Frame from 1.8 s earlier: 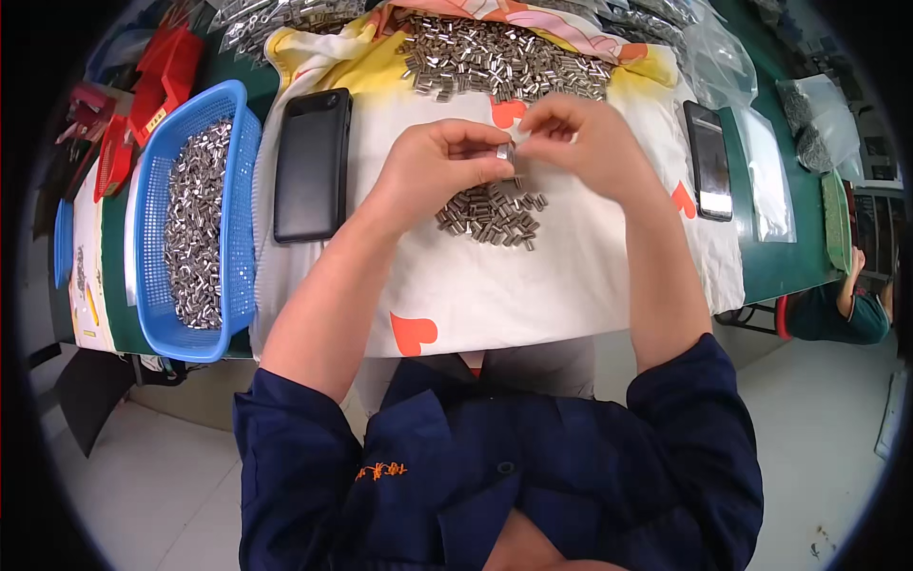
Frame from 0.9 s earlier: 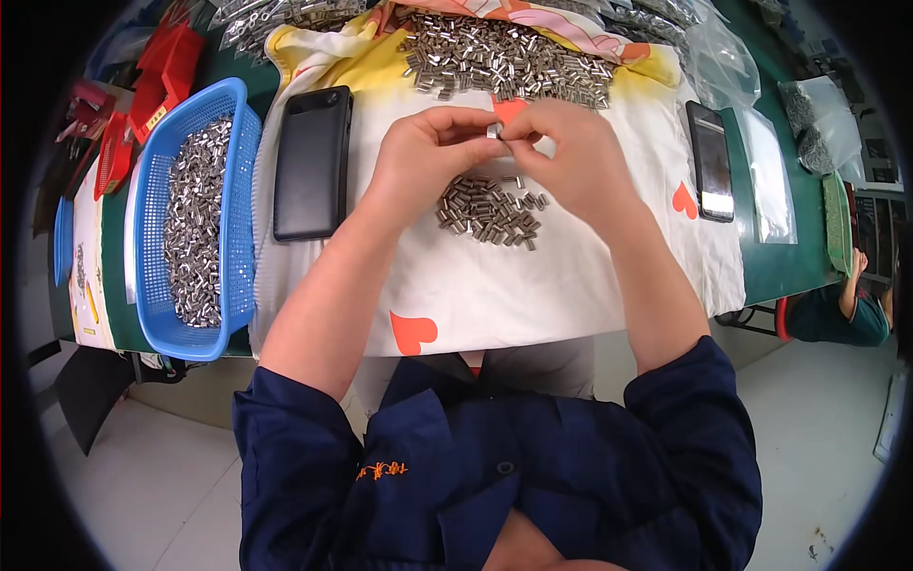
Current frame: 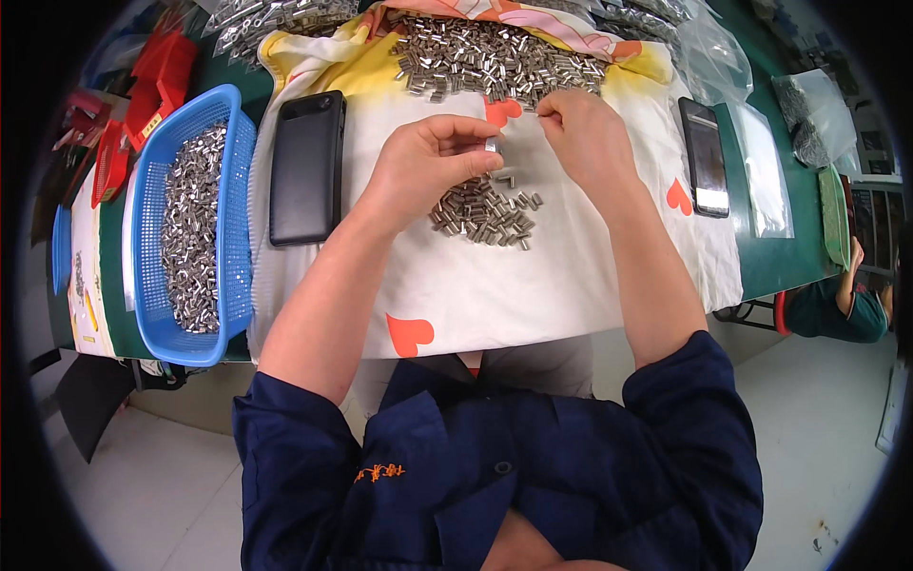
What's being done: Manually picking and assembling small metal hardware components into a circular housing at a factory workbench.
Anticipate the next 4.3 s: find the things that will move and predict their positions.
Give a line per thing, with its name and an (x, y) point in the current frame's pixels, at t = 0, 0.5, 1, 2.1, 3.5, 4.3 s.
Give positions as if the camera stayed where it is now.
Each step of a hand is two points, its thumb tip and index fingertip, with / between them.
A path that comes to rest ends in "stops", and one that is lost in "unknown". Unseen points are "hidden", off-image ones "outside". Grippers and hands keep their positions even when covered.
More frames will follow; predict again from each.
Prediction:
round silver metal ring: (494, 146) (483, 133) (485, 137) (485, 132) (481, 127) hidden
small metal cylinder: (539, 113) (493, 134) (492, 137) (492, 135) (489, 131) hidden
left hand: (492, 157)/(492, 135) (479, 141)/(482, 117) (484, 148)/(486, 122) (478, 143)/(481, 117) (477, 139)/(480, 114) (496, 168)/(499, 143)
right hand: (548, 116)/(548, 113) (509, 137)/(506, 128) (511, 146)/(506, 133) (506, 140)/(503, 130) (505, 135)/(500, 126) (538, 107)/(537, 97)

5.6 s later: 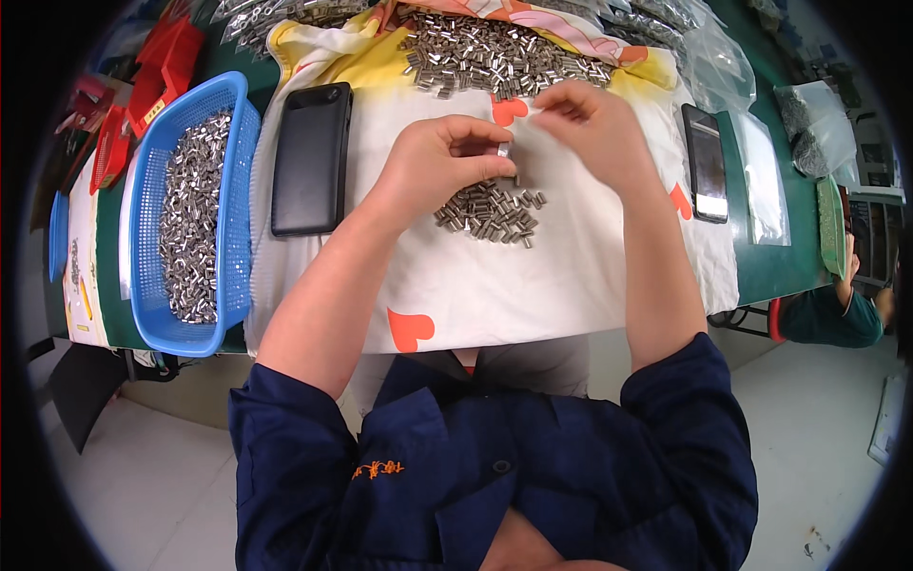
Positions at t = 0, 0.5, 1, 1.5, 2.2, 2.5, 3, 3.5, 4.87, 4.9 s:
round silver metal ring: (505, 150) (498, 136) (493, 130) (499, 144) (488, 124) (489, 130) (498, 138) (489, 121) stops
small metal cylinder: hidden (531, 103) (500, 131) hidden hidden hidden hidden hidden hidden hidden
small metal cylinder: hidden hidden hidden hidden (523, 119) (498, 133) (507, 138) hidden hidden hidden
left hand: (503, 161)/(505, 141) (497, 147)/(498, 127) (492, 142)/(492, 119) (497, 156)/(499, 135) (486, 135)/(491, 112) (486, 136)/(489, 115) (496, 147)/(497, 128) (489, 127)/(493, 108) (486, 137)/(491, 108) (487, 139)/(491, 110)
right hand: (538, 118)/(533, 107) (548, 109)/(541, 103) (515, 140)/(511, 130) (553, 108)/(550, 99) (537, 119)/(539, 109) (514, 139)/(510, 132) (514, 140)/(510, 127) (515, 118)/(509, 110) (510, 129)/(507, 119) (511, 129)/(509, 120)

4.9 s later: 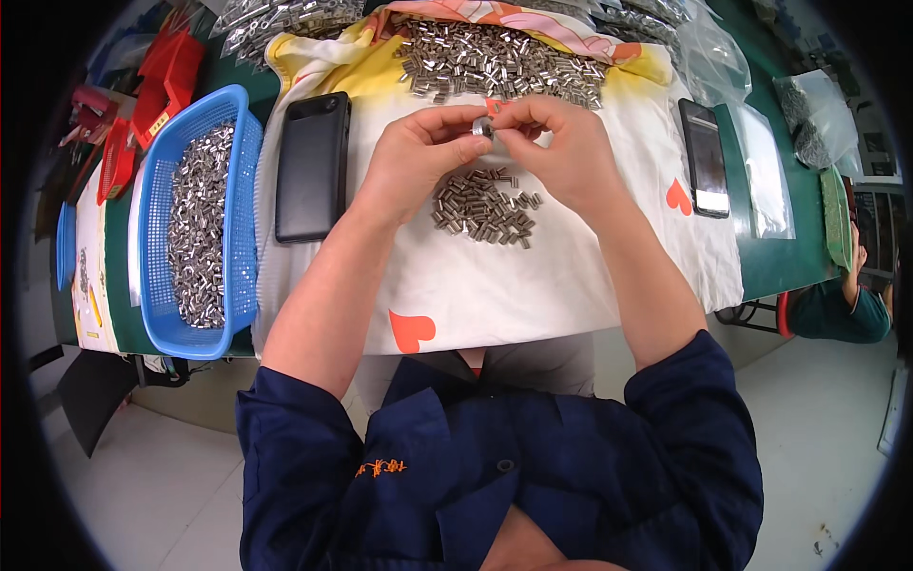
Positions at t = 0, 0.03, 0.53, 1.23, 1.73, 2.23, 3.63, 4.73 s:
round silver metal ring: (482, 128) (481, 129) (481, 131) (480, 127) (473, 131) (465, 130) (596, 197) (639, 222)
small metal cylinder: (492, 128) (491, 129) (488, 132) (490, 131) (483, 134) hidden (605, 199) hidden
left hand: (480, 141)/(483, 112) (480, 143)/(484, 114) (482, 145)/(483, 117) (480, 141)/(481, 112) (472, 147)/(470, 115) (463, 135)/(469, 112) (583, 178)/(593, 172) (637, 213)/(641, 202)
right hand: (502, 132)/(499, 123) (503, 132)/(501, 123) (503, 137)/(499, 129) (503, 138)/(499, 130) (501, 134)/(500, 129) (484, 134)/(499, 134) (611, 199)/(602, 190) (655, 221)/(638, 214)

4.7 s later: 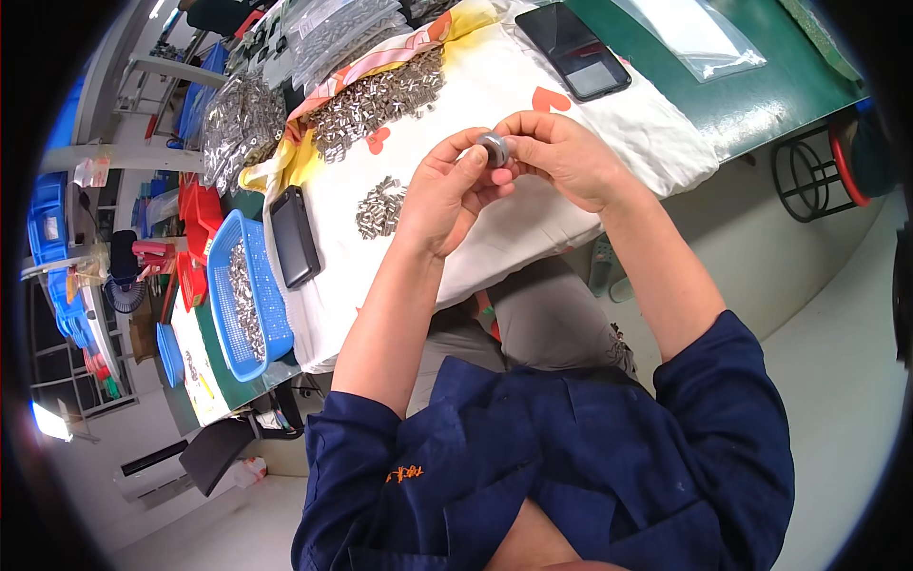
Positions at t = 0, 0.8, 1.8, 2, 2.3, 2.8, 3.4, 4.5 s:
round silver metal ring: (492, 150) (489, 162) (446, 199) (423, 205) (384, 169) (370, 170) (376, 168) (367, 170)
left hand: (474, 145)/(490, 132) (481, 158)/(495, 144) (443, 212)/(452, 191) (422, 215)/(427, 195) (381, 181)/(390, 164) (377, 185)/(360, 158) (383, 182)/(372, 156) (373, 180)/(363, 156)
right hand: (501, 139)/(490, 143) (501, 149)/(488, 157) outside outside (408, 58)/(408, 56) (369, 156)/(370, 149) (380, 162)/(370, 162) (385, 142)/(381, 139)

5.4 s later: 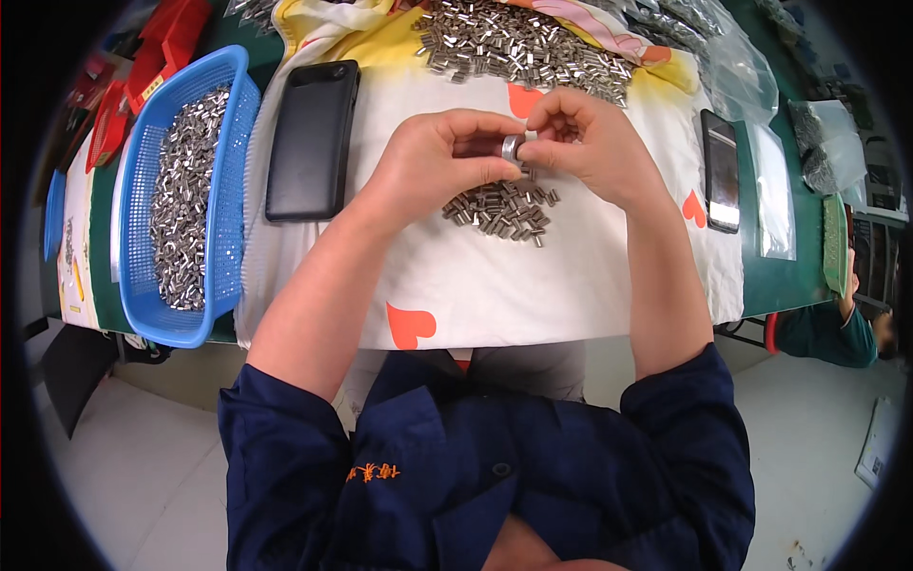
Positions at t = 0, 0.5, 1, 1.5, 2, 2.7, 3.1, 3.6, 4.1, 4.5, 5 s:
round silver metal ring: (512, 148) (527, 179) (513, 135) (506, 133) (504, 133) (516, 148) (512, 145) (507, 131) (503, 132) (515, 150) (511, 135)
small metal cylinder: hidden hidden (526, 124) (516, 136) (514, 138) hidden hidden hidden hidden hidden hidden
small metal cylinder: hidden hidden hidden hidden hidden hidden (526, 91) (521, 112) (511, 135) hidden hidden
left hand: (511, 169)/(517, 131) (520, 198)/(533, 160) (510, 155)/(513, 118) (506, 153)/(509, 118) (503, 154)/(508, 117) (515, 166)/(521, 134) (513, 165)/(519, 133) (508, 149)/(512, 117) (507, 149)/(510, 117) (514, 167)/(520, 134) (510, 152)/(515, 120)
right hand: (530, 135)/(535, 122) (549, 66)/(537, 48) (543, 123)/(534, 111) (534, 139)/(533, 134) (532, 143)/(529, 136) (544, 96)/(544, 86) (538, 100)/(535, 94) (536, 119)/(530, 108) (523, 138)/(523, 126) (548, 111)/(550, 108) (548, 116)/(544, 112)

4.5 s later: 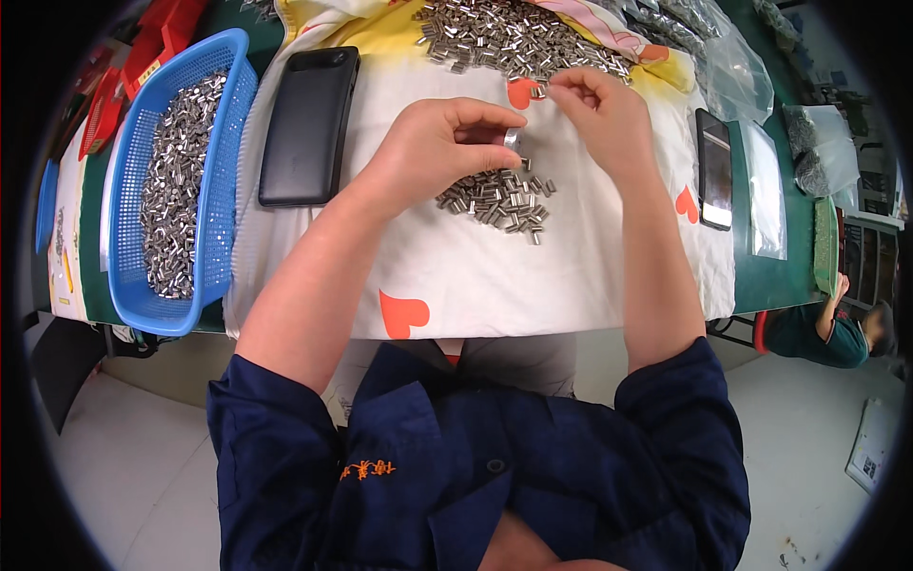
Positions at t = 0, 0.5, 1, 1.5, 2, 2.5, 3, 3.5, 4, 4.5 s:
round silver metal ring: (512, 140) (508, 125) (503, 116) (501, 119) (512, 131) (505, 116) (506, 127) (501, 115) (501, 113) (508, 137)
small metal cylinder: (538, 93) (532, 108) (513, 120) (509, 122) hidden hidden hidden hidden hidden hidden
small metal cylinder: hidden hidden hidden hidden (538, 95) (514, 120) hidden hidden hidden hidden
small metal cylinder: hidden hidden hidden hidden hidden hidden hidden (525, 103) (508, 116) hidden
left hand: (510, 156)/(517, 125) (507, 141)/(513, 111) (502, 133)/(504, 101) (504, 134)/(504, 105) (512, 148)/(516, 118) (504, 130)/(507, 100) (505, 143)/(508, 113) (503, 133)/(506, 105) (502, 128)/(504, 98) (503, 149)/(509, 117)
right hand: (545, 104)/(547, 101) (545, 109)/(541, 104) (528, 126)/(522, 116) (528, 126)/(527, 116) (549, 97)/(549, 87) (526, 125)/(521, 115) (532, 107)/(524, 93) (538, 110)/(535, 100) (520, 122)/(519, 113) (537, 119)/(535, 110)

